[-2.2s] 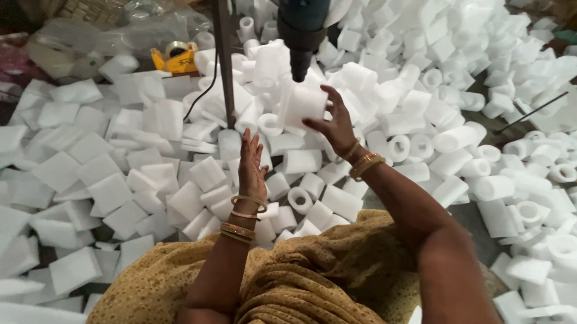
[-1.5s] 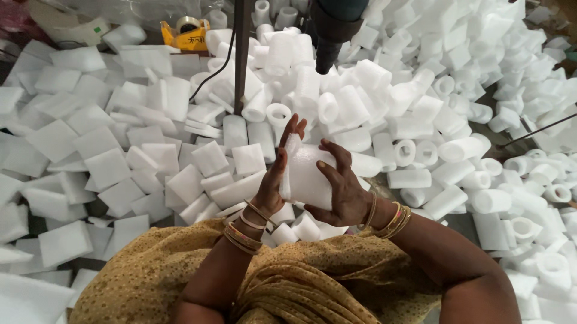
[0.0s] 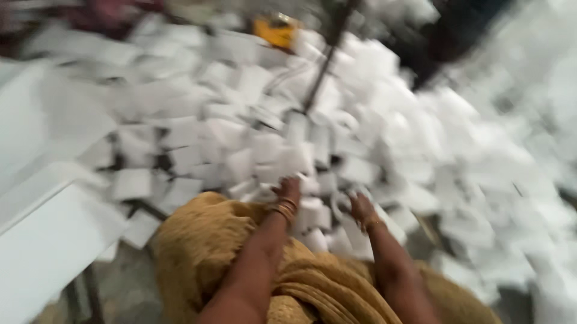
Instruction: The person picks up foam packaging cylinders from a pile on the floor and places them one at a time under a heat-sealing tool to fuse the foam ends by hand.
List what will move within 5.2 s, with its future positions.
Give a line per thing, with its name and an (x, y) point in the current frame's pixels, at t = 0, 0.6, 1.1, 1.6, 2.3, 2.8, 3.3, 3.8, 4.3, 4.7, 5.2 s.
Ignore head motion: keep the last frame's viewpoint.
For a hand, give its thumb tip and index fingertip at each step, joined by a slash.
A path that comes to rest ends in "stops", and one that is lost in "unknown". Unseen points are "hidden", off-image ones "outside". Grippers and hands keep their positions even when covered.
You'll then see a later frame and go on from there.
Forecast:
white foam tube: (343, 203) (328, 195) (261, 134) (262, 136) (285, 128) (288, 133) (283, 162) (287, 154) (283, 141) (283, 133) (294, 132)
white foam square: hidden (265, 145) (243, 139) (252, 140) (258, 132) (262, 129) (256, 125) (250, 126) (253, 138) (260, 146) (277, 148)
left hand: (281, 185)/(282, 177) (266, 153)/(256, 144) (234, 133)/(237, 131) (243, 118)/(254, 117) (251, 132)/(264, 129) (250, 132)/(259, 127) (242, 130)/(248, 126) (234, 132)/(236, 120) (243, 130)/(261, 123) (241, 133)/(265, 125) (263, 138)/(287, 131)
right hand: (344, 208)/(344, 198) (312, 193)/(322, 179) (254, 142)/(266, 115) (265, 151)/(264, 98) (273, 144)/(294, 105) (276, 149)/(296, 110) (291, 182)/(278, 136) (294, 172)/(283, 129) (273, 167)/(292, 112) (274, 155)/(298, 107) (280, 151)/(309, 111)

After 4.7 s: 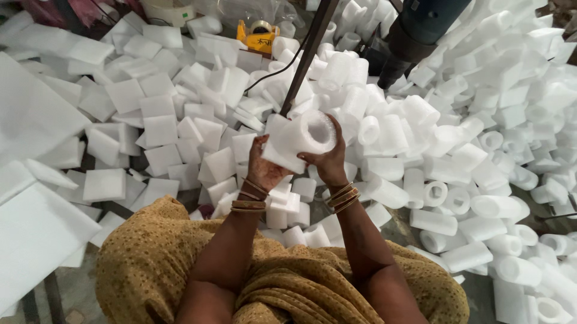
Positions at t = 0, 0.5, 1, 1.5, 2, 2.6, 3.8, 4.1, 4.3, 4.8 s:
white foam tube: (305, 137) (314, 137) (360, 120) (368, 103) (364, 114) (350, 145) (310, 158) (308, 155) (302, 155) (293, 139)
white foam square: (279, 148) (294, 152) (337, 132) (344, 120) (341, 124) (321, 135) (289, 152) (288, 148) (274, 151) (271, 151)
left hand: (263, 134)/(285, 129) (281, 141)/(304, 137) (322, 120)/(348, 120) (330, 104)/(356, 103) (327, 109)/(353, 109) (313, 128)/(333, 110) (283, 131)/(292, 102) (277, 125)/(290, 101) (264, 122)/(286, 107) (266, 120)/(297, 115)
right hand: (295, 157)/(321, 114) (300, 154)/(330, 119) (347, 129)/(371, 103) (360, 109)/(383, 84) (355, 119)/(379, 98) (338, 174)/(372, 125) (334, 146)/(327, 124) (328, 142)/(326, 119) (332, 132)/(320, 113) (309, 161)/(309, 134)

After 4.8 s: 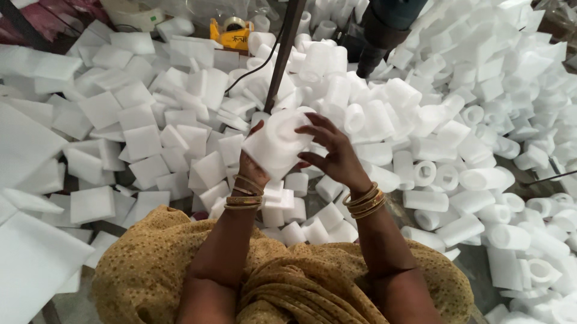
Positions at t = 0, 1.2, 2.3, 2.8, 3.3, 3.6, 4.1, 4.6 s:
white foam tube: (283, 138) (289, 125) hidden hidden hidden hidden hidden hidden
white foam square: (262, 151) (267, 124) hidden hidden hidden hidden hidden hidden
white foam tube: (334, 187) (334, 187) (334, 187) (338, 171) (335, 175) (328, 158) (303, 138) (298, 138)
white foam square: hidden hidden (272, 184) (276, 186) (279, 184) (272, 155) (271, 142) (279, 147)
left hand: (254, 121)/(285, 112) (259, 129)/(247, 101) (267, 181)/(253, 171) (277, 189)/(264, 171) (280, 191)/(265, 168) (270, 162)/(261, 147) (265, 142)/(271, 119) (269, 136)/(286, 121)
right hand: (301, 158)/(298, 131) (306, 144)/(306, 134) (339, 196)/(341, 186) (318, 186)/(322, 179) (319, 194)/(327, 180) (308, 172)/(327, 165) (281, 158)/(303, 110) (289, 152)/(315, 111)

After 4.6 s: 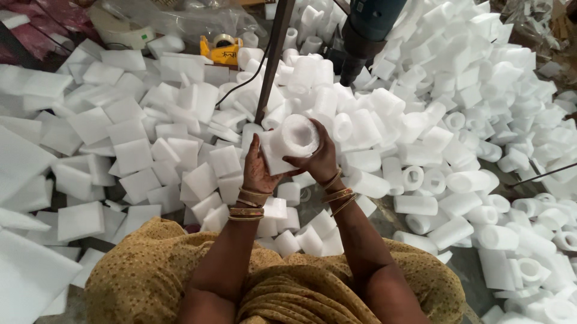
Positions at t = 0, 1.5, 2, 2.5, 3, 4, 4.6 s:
white foam tube: (295, 140) (336, 99) (324, 123) (301, 151) (290, 158) (297, 161) (298, 163)
white foam square: (274, 153) (315, 116) (302, 131) (279, 147) (267, 157) (275, 160) (279, 159)
left hand: (264, 142)/(279, 128) (301, 93)/(322, 90) (293, 107)/(311, 101) (278, 127)/(289, 111) (270, 136)/(281, 112) (266, 137)/(273, 111) (270, 132)/(282, 118)
right hand: (284, 157)/(307, 117) (330, 110)/(347, 81) (315, 140)/(338, 106) (316, 147)/(309, 126) (301, 154)/(303, 116) (316, 128)/(304, 115) (321, 130)/(308, 114)

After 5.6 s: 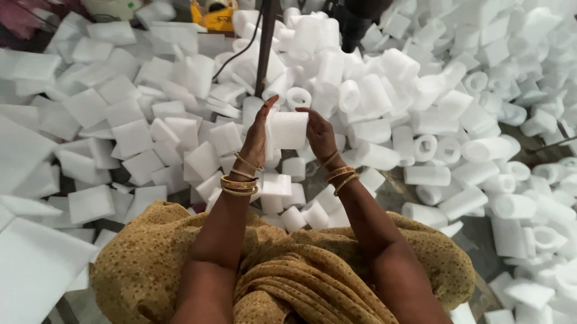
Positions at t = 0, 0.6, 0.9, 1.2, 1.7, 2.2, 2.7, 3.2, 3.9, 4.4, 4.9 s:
white foam tube: (289, 131) (305, 130) (299, 165) hidden hidden hidden hidden hidden hidden hidden hidden
white foam square: (270, 131) (285, 126) (283, 165) hidden hidden hidden hidden hidden hidden hidden hidden
white foam tube: (294, 167) (294, 167) (294, 167) (294, 167) (294, 167) (294, 167) (289, 149) (270, 146) (288, 129) (327, 129) (329, 125)
white foam square: (276, 184) (276, 184) (276, 184) (276, 184) (283, 178) (277, 184) (261, 138) (241, 153) (261, 146) (296, 147) (300, 147)
left hand: (268, 106)/(279, 97) (286, 110)/(291, 98) (275, 112)/(274, 104) (264, 148)/(254, 144) (285, 189)/(278, 166) (282, 197)/(282, 179) (254, 144)/(252, 136) (229, 142)/(237, 139) (260, 117)/(278, 110) (291, 120)/(310, 112) (285, 114)/(317, 112)
right hand: (302, 125)/(298, 109) (312, 128)/(309, 114) (310, 156)/(308, 147) (501, 128)/(503, 117) (336, 164)/(336, 159) (291, 178)/(288, 169) (285, 162)/(297, 155) (269, 155)/(284, 149) (299, 164)/(304, 106) (322, 158)/(345, 92) (322, 136)/(358, 96)

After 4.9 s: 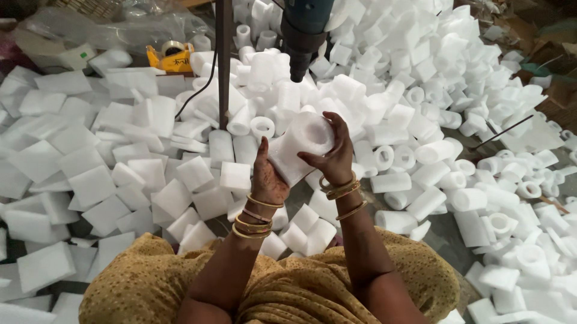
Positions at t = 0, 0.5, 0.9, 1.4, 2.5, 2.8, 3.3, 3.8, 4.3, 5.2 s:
white foam tube: (305, 142) (300, 142) (300, 111) (300, 99) (341, 166) (344, 170) (328, 172) (325, 171) (326, 165) (313, 115)
white foam square: (282, 164) (282, 162) (286, 130) (284, 121) (311, 155) (318, 159) (306, 169) (303, 169) (304, 157) (295, 115)
left hand: (261, 138)/(291, 133) (262, 141)/(285, 135) (264, 109)/(290, 102) (260, 102)/(285, 98) (297, 169)/(306, 127) (303, 170)/(312, 127) (296, 145)/(316, 128) (304, 158)/(311, 126) (305, 169)/(306, 117) (286, 92)/(286, 90)
right hand: (299, 154)/(326, 114) (292, 159)/(310, 120) (293, 121)/(309, 89) (295, 111)/(310, 80) (352, 184)/(352, 143) (352, 185)/(355, 145) (335, 196)/(341, 153) (330, 186)/(333, 145) (336, 182)/(330, 139) (333, 103)/(326, 97)

